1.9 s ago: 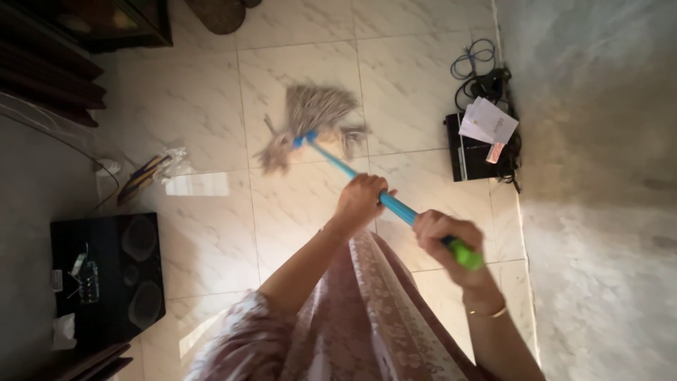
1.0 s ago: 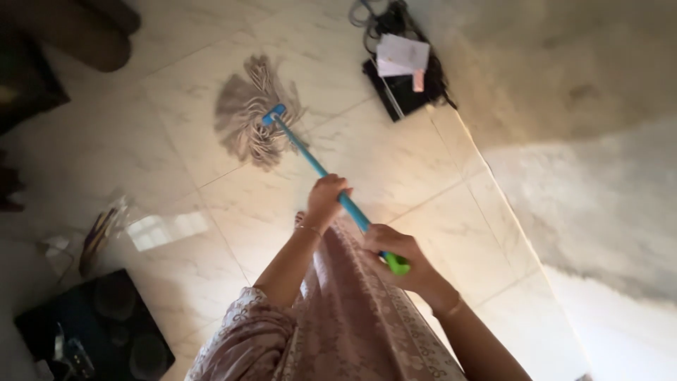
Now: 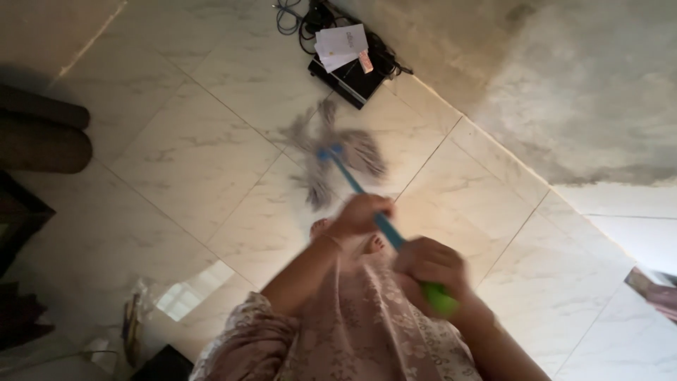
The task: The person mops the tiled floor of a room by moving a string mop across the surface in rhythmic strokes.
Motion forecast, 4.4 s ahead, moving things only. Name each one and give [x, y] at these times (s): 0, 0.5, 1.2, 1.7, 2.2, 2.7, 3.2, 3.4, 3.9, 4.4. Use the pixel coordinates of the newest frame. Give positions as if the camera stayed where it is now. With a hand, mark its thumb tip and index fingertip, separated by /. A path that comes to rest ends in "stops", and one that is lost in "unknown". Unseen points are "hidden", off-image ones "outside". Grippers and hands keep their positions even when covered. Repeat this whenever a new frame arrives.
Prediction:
string mop with blue handle and green tip: [349, 178] [300, 143] [479, 246] [388, 277] [410, 257] [453, 209] [474, 333] [476, 291] [481, 234] [406, 294]
left hand: [393, 221]/[388, 221] [334, 192]/[331, 193] [468, 289]/[467, 290] [416, 310]/[407, 307] [432, 293]/[430, 293] [447, 258]/[445, 254] [510, 380]/[490, 371] [491, 339]/[481, 335] [485, 271]/[476, 268] [456, 308]/[445, 310]
right hand: [394, 272]/[403, 278] [330, 254]/[336, 258] [455, 362]/[470, 369] outside outside [465, 339]/[472, 346] outside outside [506, 344]/[515, 361] outside

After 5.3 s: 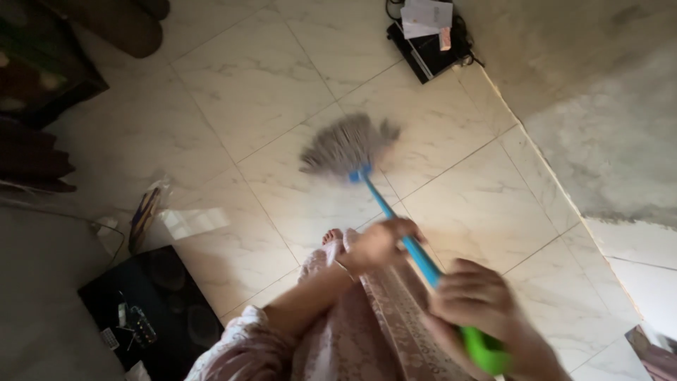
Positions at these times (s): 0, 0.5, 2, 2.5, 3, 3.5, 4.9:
string mop with blue handle and green tip: [379, 199] [339, 212] [257, 136] [230, 76] [281, 119] [235, 104] [190, 85]
left hand: [413, 246]/[417, 241] [393, 248]/[387, 244] [316, 164]/[309, 169] [299, 117]/[290, 114] [347, 118]/[335, 118] [300, 138]/[292, 138] [273, 116]/[265, 109]
right hand: [420, 316]/[439, 326] [371, 310]/[389, 316] [308, 225]/[314, 221] [294, 147]/[301, 141] [311, 85]/[332, 77] [312, 176]/[317, 165] [290, 124]/[290, 111]

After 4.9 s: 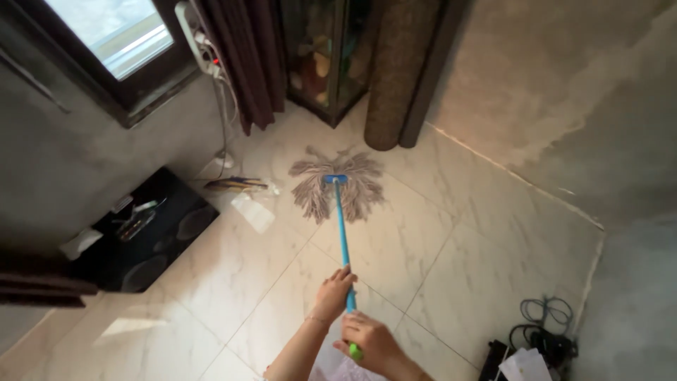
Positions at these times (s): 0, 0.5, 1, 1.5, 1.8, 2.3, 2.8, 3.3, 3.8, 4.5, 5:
string mop with blue handle and green tip: [342, 226] [364, 275] [336, 194] [312, 145] [322, 168] [381, 261] [351, 222] [356, 227] [410, 319] [367, 228] [401, 256]
left hand: [351, 291]/[354, 282] [407, 342]/[398, 342] [360, 253]/[364, 239] [293, 264]/[295, 256] [328, 247]/[330, 226] [442, 316]/[431, 312] [360, 287]/[353, 260] [355, 299]/[352, 263] [445, 355]/[444, 344] [362, 285]/[361, 260] [418, 290]/[419, 283]
right hand: [337, 345]/[348, 342] [415, 350]/[422, 343] [374, 273]/[373, 265] [322, 195]/[324, 191] [344, 224]/[345, 221] [456, 360]/[441, 345] [367, 312]/[363, 303] [357, 291]/[360, 289] outside [356, 333]/[365, 331] [413, 328]/[424, 326]

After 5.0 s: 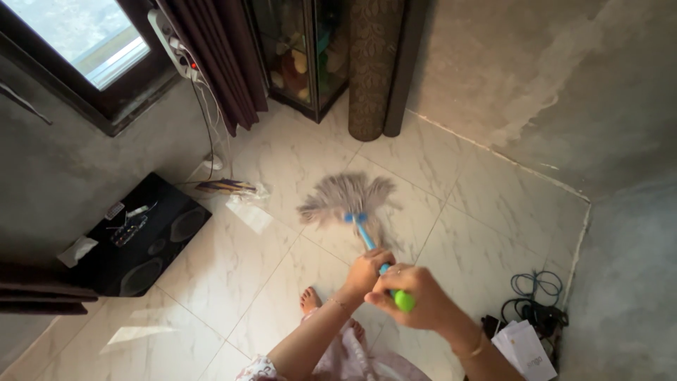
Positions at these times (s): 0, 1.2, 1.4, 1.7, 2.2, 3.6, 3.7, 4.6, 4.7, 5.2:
string mop with blue handle and green tip: [366, 237] [312, 236] [284, 270] [219, 359] [191, 336] outside [124, 380] outside outside outside
left hand: [390, 270]/[390, 263] [334, 277]/[327, 274] [333, 296]/[322, 295] [303, 345]/[291, 353] [248, 336]/[239, 346] outside outside outside outside outside
right hand: [370, 298]/[381, 296] [287, 339]/[296, 338] [280, 357]/[290, 359] outside outside outside outside outside outside outside

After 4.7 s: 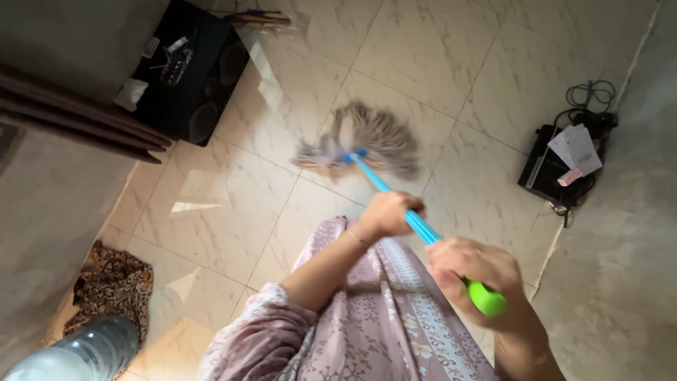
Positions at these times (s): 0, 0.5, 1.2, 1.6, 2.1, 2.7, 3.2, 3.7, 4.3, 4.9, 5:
string mop with blue handle and green tip: [373, 178] [294, 185] [436, 311] [402, 203] [396, 184] [414, 279] [424, 183] [440, 265] [474, 251] [505, 248] [518, 284]
left hand: [419, 218]/[416, 214] [342, 223]/[332, 224] [481, 361]/[467, 353] [412, 247]/[413, 242] [388, 245]/[409, 220] [433, 332]/[427, 328] [396, 236]/[403, 227] [445, 319]/[437, 309] [447, 301]/[439, 296] [472, 297]/[463, 289] [493, 330]/[483, 321]
right hand: [433, 269]/[438, 275] [362, 297]/[364, 295] outside [412, 335]/[421, 340] [395, 294]/[399, 293] outside [369, 294]/[373, 298] outside [449, 371]/outside [455, 351]/[454, 371] outside

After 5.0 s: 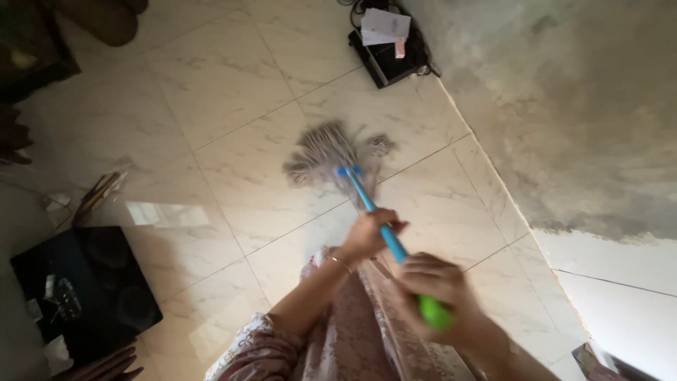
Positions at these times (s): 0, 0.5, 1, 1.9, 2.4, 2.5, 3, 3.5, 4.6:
string mop with blue handle and green tip: [362, 194] [409, 214] [353, 124] [434, 195] [339, 69] [333, 66] [385, 148] [407, 137] [404, 285]
left hand: [405, 228]/[395, 229] [436, 258]/[430, 251] [359, 189]/[363, 170] [436, 250]/[426, 247] [339, 139]/[336, 136] [339, 141]/[336, 136] [402, 232]/[391, 223] [400, 210]/[398, 207] [413, 360]/[397, 344]
right hand: [392, 286]/[407, 301] [437, 281]/[453, 296] [367, 243]/[377, 241] [403, 233]/[422, 248] [317, 163]/[330, 167] [319, 165]/[330, 170] [399, 195]/[405, 210] [384, 184]/[388, 205] outside

